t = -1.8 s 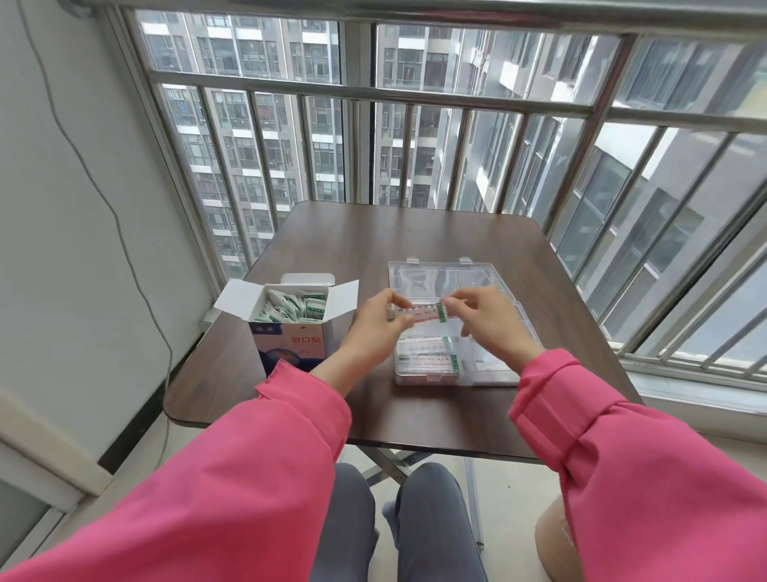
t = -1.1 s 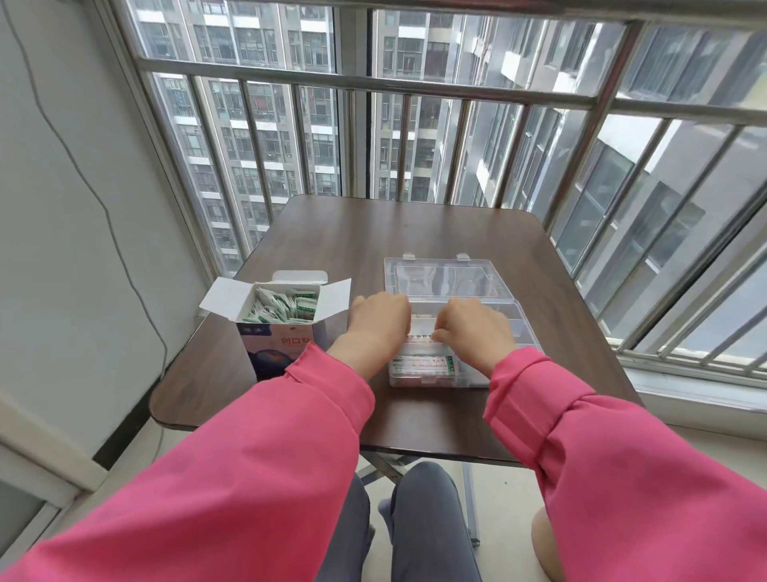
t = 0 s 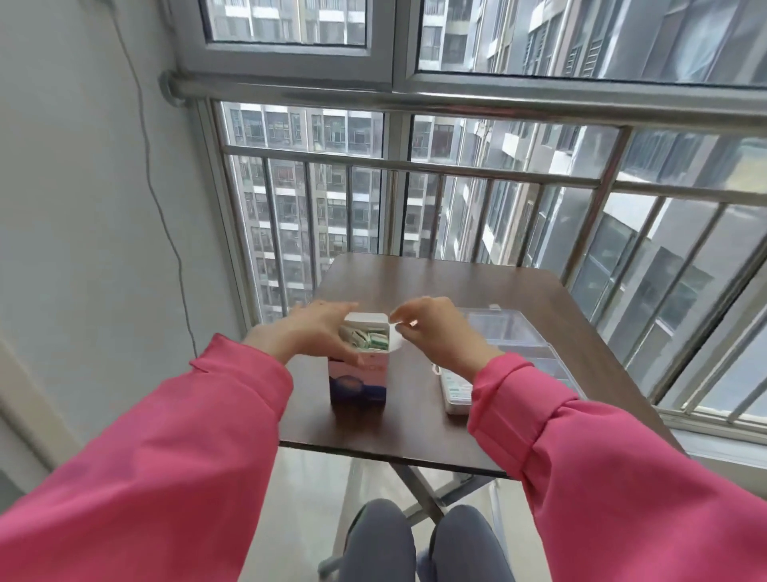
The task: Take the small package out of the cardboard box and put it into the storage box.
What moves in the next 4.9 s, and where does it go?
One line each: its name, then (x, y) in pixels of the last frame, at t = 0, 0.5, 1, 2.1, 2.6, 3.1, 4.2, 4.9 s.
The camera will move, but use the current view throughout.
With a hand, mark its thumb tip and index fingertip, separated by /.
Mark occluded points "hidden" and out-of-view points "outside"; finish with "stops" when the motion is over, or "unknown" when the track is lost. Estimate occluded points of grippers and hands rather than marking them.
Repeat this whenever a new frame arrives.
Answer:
wrapped adhesive bandage: hidden hidden hidden (492, 342) (466, 369) (467, 379) hidden hidden
wrapped adhesive bandage: hidden hidden (378, 327) (462, 303) (468, 331) (466, 352) (469, 370) hidden
left hand: (362, 363)/(356, 304) (355, 364)/(358, 319) (352, 361)/(358, 313) (458, 312)/(460, 320) (457, 337)/(461, 344) (447, 351)/(453, 355) (444, 354)/(452, 353) (394, 331)/(398, 294)
right hand: (399, 319)/(389, 316) (383, 327)/(377, 331) (386, 308)/(388, 307) (511, 339)/(508, 334) (483, 361)/(471, 361) (494, 359)/(477, 361) (482, 361)/(478, 368) (447, 322)/(434, 315)

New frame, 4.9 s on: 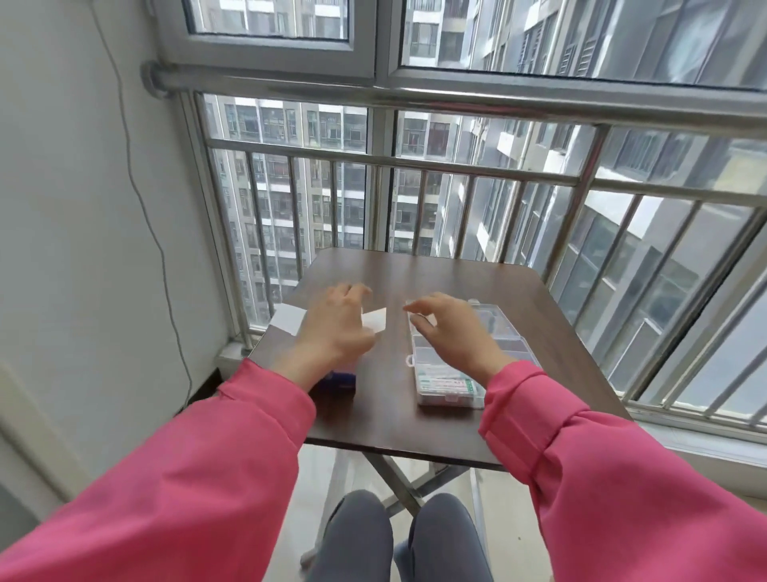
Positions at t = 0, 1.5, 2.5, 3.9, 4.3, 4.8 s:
left hand: (363, 323)/(369, 286) (307, 358)/(323, 311) (307, 357)/(321, 313) stops
right hand: (414, 313)/(403, 307) (344, 336)/(337, 335) (345, 321)/(346, 325) (349, 308)/(338, 302) (344, 312)/(343, 311) (357, 320)/(358, 316)

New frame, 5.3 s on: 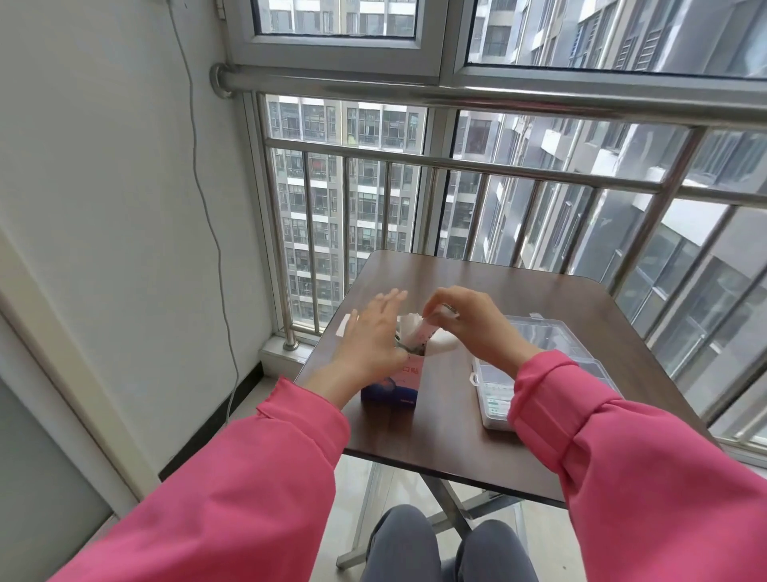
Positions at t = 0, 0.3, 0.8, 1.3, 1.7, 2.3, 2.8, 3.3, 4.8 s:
bunch of wrapped bandages: (422, 330) (438, 320) (533, 352) (556, 352) (555, 359) (551, 362) (552, 361) (563, 369) (553, 366)
wrapped adhesive bandage: hidden hidden hidden (622, 394) (600, 414) (586, 417) (594, 424) stops
left hand: (400, 347)/(404, 289) (393, 343)/(410, 299) (537, 340)/(540, 371) (561, 360)/(564, 360) (556, 368)/(560, 367) (556, 366)/(565, 371) (560, 365)/(560, 369) (572, 375)/(575, 378) (555, 369)/(562, 375)
right hand: (431, 316)/(425, 318) (458, 307)/(451, 302) (553, 343)/(551, 325) (625, 393)/(624, 382) (604, 407)/(599, 395) (579, 384)/(588, 415) (581, 385)/(579, 407) (606, 376)/(591, 402) (614, 412)/(606, 409)

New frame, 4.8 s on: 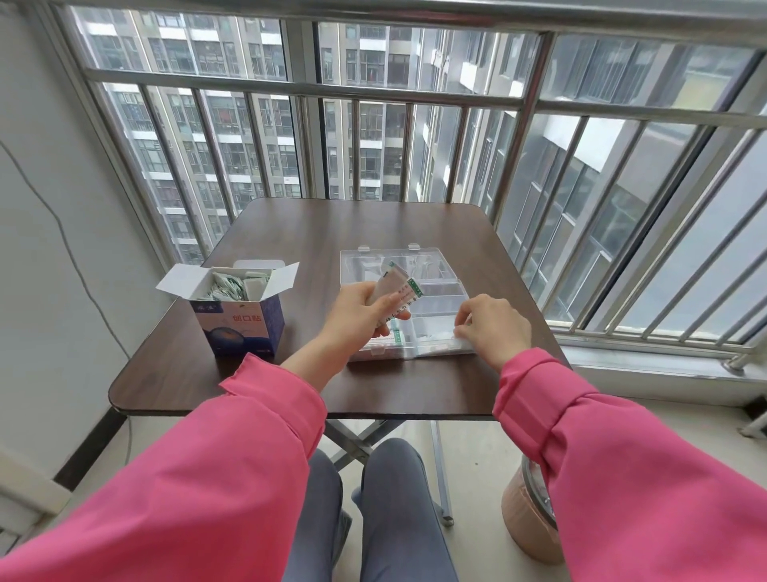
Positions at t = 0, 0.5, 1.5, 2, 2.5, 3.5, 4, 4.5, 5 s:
bunch of wrapped bandages: (394, 290) (414, 302) (387, 294) (349, 285) (333, 286) (345, 310) (354, 304) (362, 286) (382, 280)
wrapped adhesive bandage: hidden hidden (407, 303) (399, 316) (360, 307) (371, 334) (373, 338) (373, 338) hidden
wrapped adhesive bandage: hidden hidden hidden hidden hidden hidden hidden (379, 309) (441, 304)
left hand: (397, 293)/(403, 297) (421, 310)/(424, 314) (402, 307)/(409, 308) (349, 288)/(356, 298) (354, 304)/(343, 302) (359, 330)/(347, 323) (345, 293)/(362, 315) (369, 289)/(369, 292) (386, 281)/(390, 285)
right hand: (463, 325)/(457, 324) (407, 296)/(415, 289) (425, 302)/(428, 287) (415, 313)/(424, 307) (379, 335)/(380, 330) (392, 323)/(385, 322) (377, 312)/(378, 311) (400, 297)/(407, 298) (458, 310)/(459, 299)

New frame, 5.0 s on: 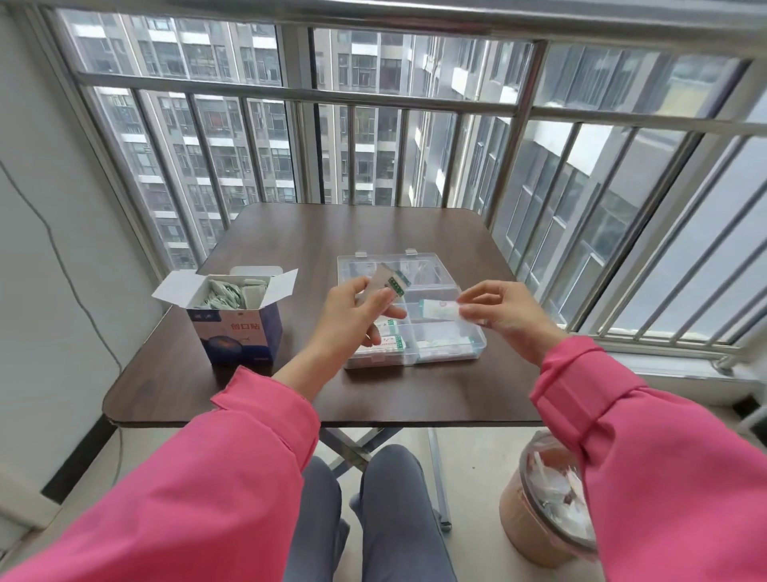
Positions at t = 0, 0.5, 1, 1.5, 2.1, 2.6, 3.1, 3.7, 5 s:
bunch of wrapped bandages: (382, 287) (398, 293) (396, 293) (395, 295) (412, 322) (401, 309) (407, 303) (409, 309) (399, 304)
wrapped adhesive bandage: (442, 311) (435, 338) (433, 343) (437, 344) (446, 346) (446, 346) hidden hidden hidden
wrapped adhesive bandage: hidden hidden hidden hidden hidden (448, 301) (438, 339) stops
left hand: (387, 288)/(391, 292) (403, 293)/(405, 296) (403, 293)/(404, 299) (402, 296)/(403, 302) (411, 326)/(418, 328) (394, 313)/(403, 312) (396, 306)/(397, 299) (400, 310)/(401, 304) (390, 305)/(392, 301)
right hand: (458, 316)/(459, 305) (449, 337)/(443, 330) (431, 326)/(443, 347) (430, 319)/(432, 349) (417, 292)/(415, 306) (474, 277)/(462, 294) (456, 335)/(444, 332) (437, 328)/(444, 346) (456, 330)/(454, 328)

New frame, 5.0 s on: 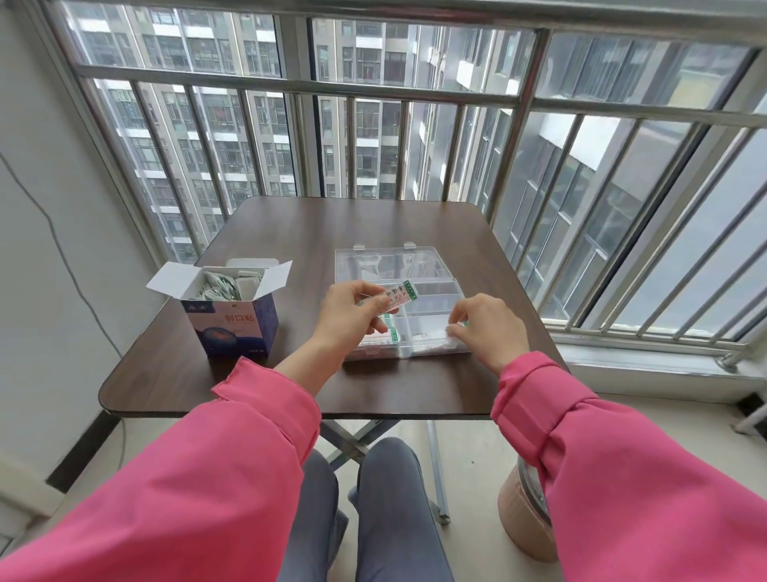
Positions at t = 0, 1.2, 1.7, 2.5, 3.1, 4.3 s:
bunch of wrapped bandages: (393, 296) (365, 311) (374, 322) hidden hidden hidden
small bunch of wrapped bandages: hidden hidden hidden hidden (254, 251) (349, 278)
left hand: (384, 297)/(386, 293) (352, 300)/(357, 302) (351, 301)/(352, 287) (232, 313)/(236, 265) (257, 279)/(233, 229) (352, 281)/(353, 273)
right hand: (451, 323)/(450, 321) (376, 311)/(374, 309) (385, 294)/(377, 294) (244, 273)/(244, 258) (268, 227)/(266, 228) (402, 300)/(401, 284)

